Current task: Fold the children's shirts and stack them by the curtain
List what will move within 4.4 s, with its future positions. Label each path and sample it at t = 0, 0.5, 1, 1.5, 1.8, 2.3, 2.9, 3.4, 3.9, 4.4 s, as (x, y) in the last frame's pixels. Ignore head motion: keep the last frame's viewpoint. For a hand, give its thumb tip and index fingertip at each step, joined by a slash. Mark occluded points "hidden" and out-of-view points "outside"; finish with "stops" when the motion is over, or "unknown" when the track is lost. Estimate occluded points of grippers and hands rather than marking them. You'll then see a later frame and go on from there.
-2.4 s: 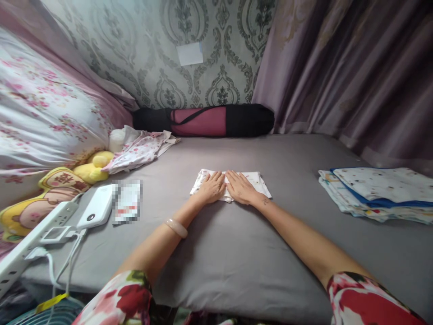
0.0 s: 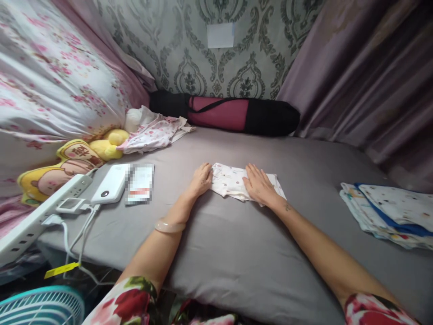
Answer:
folded white patterned child's shirt: (242, 183) (242, 183) (242, 183) (242, 183) (242, 183) (242, 183) (242, 183) (247, 186) (258, 187) (377, 200)
left hand: (211, 172)/(214, 167) (204, 170)/(209, 166) (203, 171)/(208, 167) (203, 170)/(208, 166) (205, 170)/(210, 165) (222, 180)/(223, 172) (214, 172)/(208, 174) (215, 176)/(212, 176) unknown
right hand: (244, 179)/(246, 168) (234, 179)/(235, 170) (222, 179)/(225, 168) (208, 175)/(213, 165) (216, 174)/(219, 163) (232, 178)/(231, 169) (283, 185)/(281, 189) (270, 186)/(273, 189) (282, 188)/(279, 181) (416, 201)/(402, 186)

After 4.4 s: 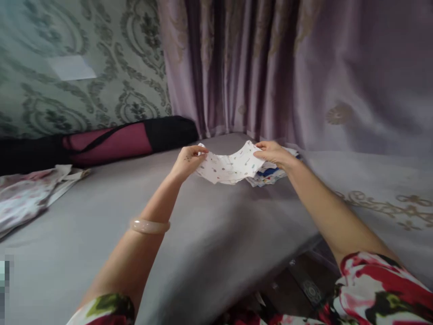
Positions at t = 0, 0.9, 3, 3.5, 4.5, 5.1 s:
folded white patterned child's shirt: (229, 168) (276, 150) hidden hidden hidden hidden
left hand: (206, 156)/(209, 153) (260, 158)/(257, 151) (101, 242)/(107, 242) outside outside outside
right hand: (255, 156)/(249, 150) (296, 135)/(288, 135) (179, 198)/(178, 199) (153, 211)/(155, 209) stops

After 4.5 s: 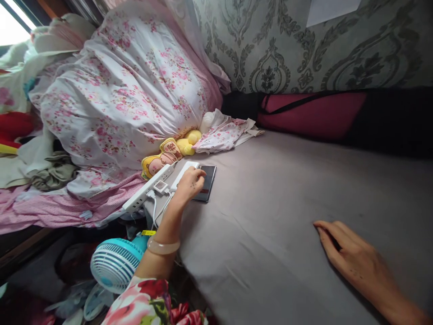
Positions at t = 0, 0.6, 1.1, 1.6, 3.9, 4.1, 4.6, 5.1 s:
pink-trimmed long-sleeved child's shirt: (222, 135) (222, 135) (225, 132) (232, 132) (408, 271) (383, 261) (375, 259) (377, 268)
left hand: (201, 177)/(206, 176) (199, 177)/(204, 177) (210, 143)/(206, 139) (223, 133)/(220, 135) (342, 198)/(329, 193) (333, 195)/(323, 197) (342, 192)/(316, 200) (373, 202)/(356, 206)

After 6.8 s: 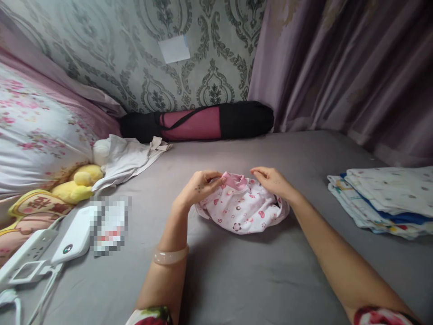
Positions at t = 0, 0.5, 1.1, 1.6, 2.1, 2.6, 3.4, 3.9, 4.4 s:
pink-trimmed long-sleeved child's shirt: (240, 206) (239, 202) (245, 197) (221, 165) (229, 184) (231, 190) (225, 141) (225, 196) (232, 229)
left hand: (225, 179)/(224, 186) (219, 175)/(214, 184) (199, 168)/(196, 164) (168, 91)/(167, 98) (183, 123)/(177, 127) (181, 106)/(177, 117) (171, 84)/(173, 98) unknown
right hand: (252, 173)/(247, 172) (249, 178)/(247, 180) (288, 154)/(282, 156) (277, 78)/(277, 81) (271, 101)/(274, 103) (273, 91)/(276, 99) (273, 77)/(272, 84) unknown

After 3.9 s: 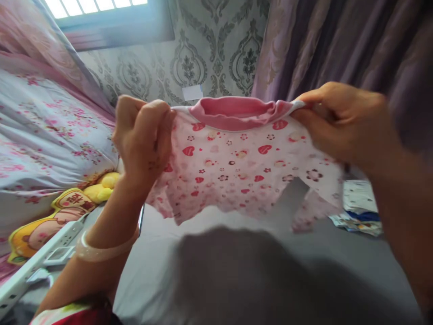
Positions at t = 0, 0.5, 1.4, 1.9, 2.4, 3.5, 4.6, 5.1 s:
pink-trimmed long-sleeved child's shirt: (233, 167) (232, 224) (228, 202) (228, 202) (229, 202) (232, 197) stops
left hand: (169, 119)/(172, 112) (208, 178)/(207, 182) (211, 171)/(210, 172) (218, 169)/(216, 171) (217, 176)/(216, 168) (254, 180)/(252, 182) (259, 185)/(256, 176) (260, 184)/(257, 177)
right hand: (295, 114)/(285, 110) (249, 176)/(249, 177) (243, 170)/(243, 171) (235, 169)/(235, 169) (261, 171)/(258, 173) (299, 176)/(300, 176) (254, 179)/(254, 176) (276, 182)/(280, 177)

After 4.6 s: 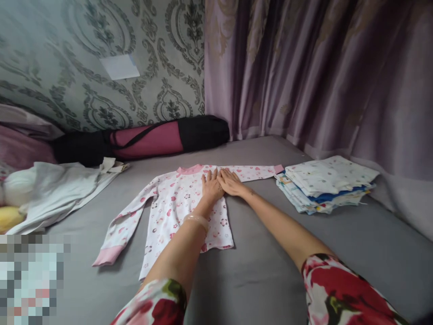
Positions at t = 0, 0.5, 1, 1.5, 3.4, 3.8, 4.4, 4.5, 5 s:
pink-trimmed long-sleeved child's shirt: (184, 209) (184, 209) (184, 209) (184, 209) (194, 203) stops
left hand: (225, 181)/(222, 171) (226, 180)/(223, 171) (220, 176)/(215, 170) (112, 232)/(101, 229) (88, 210)/(84, 211) unknown
right hand: (218, 176)/(219, 171) (242, 174)/(246, 167) (254, 172)/(258, 166) (250, 169)/(256, 165) (152, 192)/(157, 181) stops

